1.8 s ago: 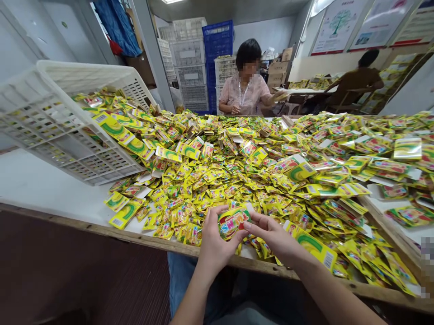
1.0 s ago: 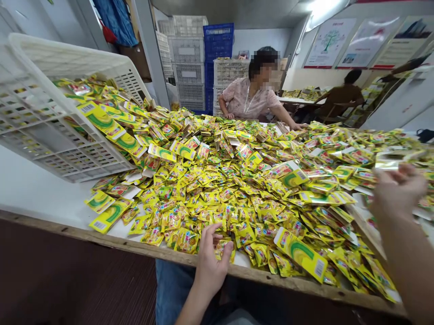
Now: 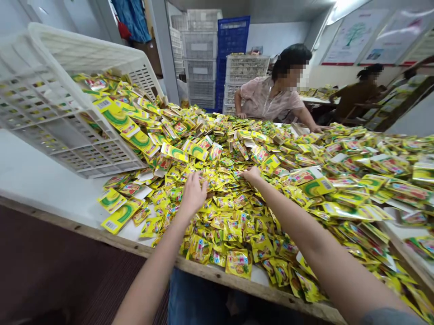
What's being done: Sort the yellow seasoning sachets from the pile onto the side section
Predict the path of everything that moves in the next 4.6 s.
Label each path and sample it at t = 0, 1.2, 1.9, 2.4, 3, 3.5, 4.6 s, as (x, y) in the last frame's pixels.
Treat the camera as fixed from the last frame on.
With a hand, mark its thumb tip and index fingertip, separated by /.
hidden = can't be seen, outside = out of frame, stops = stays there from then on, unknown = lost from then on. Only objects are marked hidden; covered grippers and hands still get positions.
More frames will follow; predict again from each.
small yellow printed carton: (112, 200) (112, 200) (114, 204) (166, 223) (264, 260) (268, 265) (272, 251)
bunch of yellow and green sachets: hidden (247, 238) (300, 242) (299, 238) (289, 243) (280, 245) hidden
left hand: (205, 182)/(204, 175) (241, 238)/(241, 228) (123, 200)/(128, 193) unknown
right hand: (241, 168)/(244, 167) (248, 228)/(243, 235) (298, 240)/(292, 237) (297, 237)/(289, 233) (281, 252)/(273, 246) (275, 252)/(277, 238) (281, 250)/(270, 245)

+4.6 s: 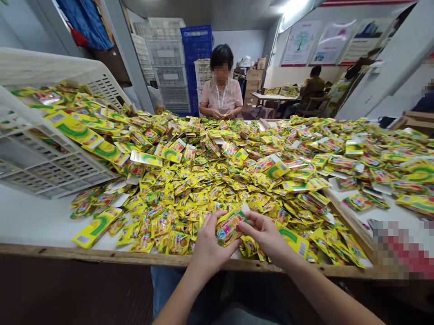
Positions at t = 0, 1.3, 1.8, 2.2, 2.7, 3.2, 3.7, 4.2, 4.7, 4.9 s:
small yellow printed carton: (97, 228) (97, 228) (97, 228) (97, 228) (97, 228) (97, 228) (97, 228) (139, 206) (212, 218) (212, 217)
bunch of yellow and green sachets: hidden hidden hidden (228, 162) (221, 180) (217, 193) (222, 210) (236, 207) (230, 206) (231, 214)
right hand: (236, 222)/(232, 221) (226, 171)/(229, 166) (225, 174)/(227, 171) (221, 164)/(223, 163) (214, 184)/(218, 186) (212, 189)/(212, 195) (217, 213)/(220, 214) (230, 210)/(232, 207) (227, 210)/(226, 209) (232, 215)/(225, 208)

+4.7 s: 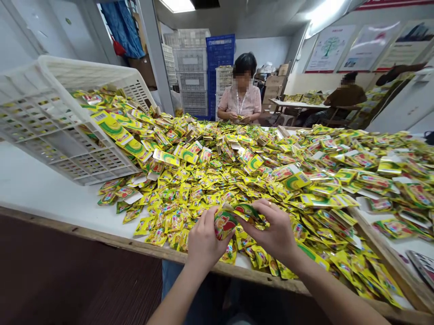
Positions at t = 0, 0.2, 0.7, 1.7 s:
small yellow printed carton: (226, 223) (226, 222) (231, 225) (239, 220)
left hand: (231, 227)/(220, 209) (235, 226)/(221, 208) (238, 228)/(228, 209) (244, 223)/(236, 200)

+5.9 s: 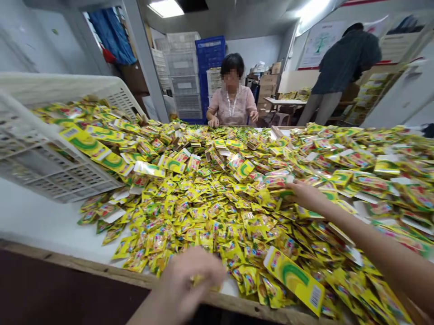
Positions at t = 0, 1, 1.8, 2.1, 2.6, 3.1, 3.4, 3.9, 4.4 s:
small yellow printed carton: hidden hidden hidden (252, 196) (228, 244) (223, 243) (227, 253) (231, 253) (230, 245)
bunch of yellow and green sachets: hidden (217, 196) (305, 254) (309, 253) (245, 243) (236, 245) (239, 235) (239, 239) hidden
left hand: (206, 245)/(211, 241) (193, 197)/(195, 198) (277, 210)/(283, 200) (257, 199)/(254, 191) (228, 252)/(225, 231) (227, 246)/(218, 233) (234, 252)/(224, 239) (237, 254)/(227, 241) (234, 255)/(222, 230)
right hand: (287, 195)/(282, 188) (208, 193)/(207, 195) (301, 251)/(296, 245) (305, 254)/(295, 245) (246, 247)/(242, 234) (232, 243)/(223, 235) (234, 248)/(230, 239) (232, 247)/(237, 237) (235, 245)/(235, 235)

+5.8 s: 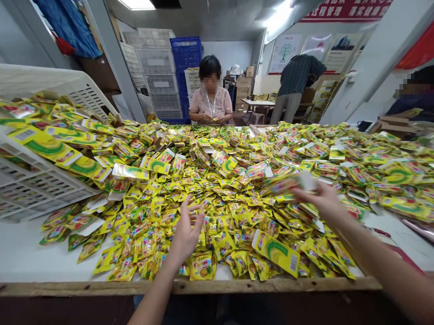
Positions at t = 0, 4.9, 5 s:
left hand: (203, 212)/(194, 198) (199, 228)/(184, 209) (194, 225)/(181, 209)
right hand: (292, 189)/(295, 183) (186, 168)/(189, 167) (194, 172)/(197, 170)

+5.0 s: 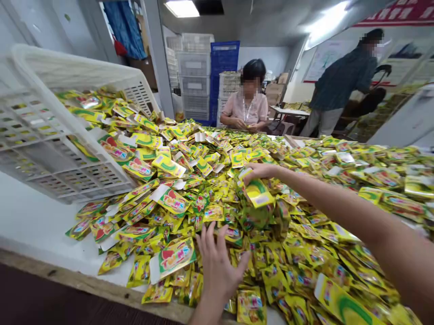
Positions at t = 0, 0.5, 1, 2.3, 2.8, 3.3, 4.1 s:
small yellow printed carton: hidden hidden hidden (360, 283) (360, 283) (345, 277) outside
bunch of yellow and green sachets: hidden hidden hidden (316, 291) (335, 310) (409, 317) (380, 294)
left hand: (241, 249)/(226, 227) (244, 250)/(242, 241) (249, 247)/(246, 228) (315, 315)/(331, 324) outside (345, 293)/(320, 267) (342, 317)/(333, 288)
right hand: (242, 185)/(245, 184) (308, 193)/(304, 182) (281, 256)/(268, 247) (330, 287)/(315, 274) (364, 321)/(343, 312) (405, 319)/(379, 295) (378, 313)/(364, 301)

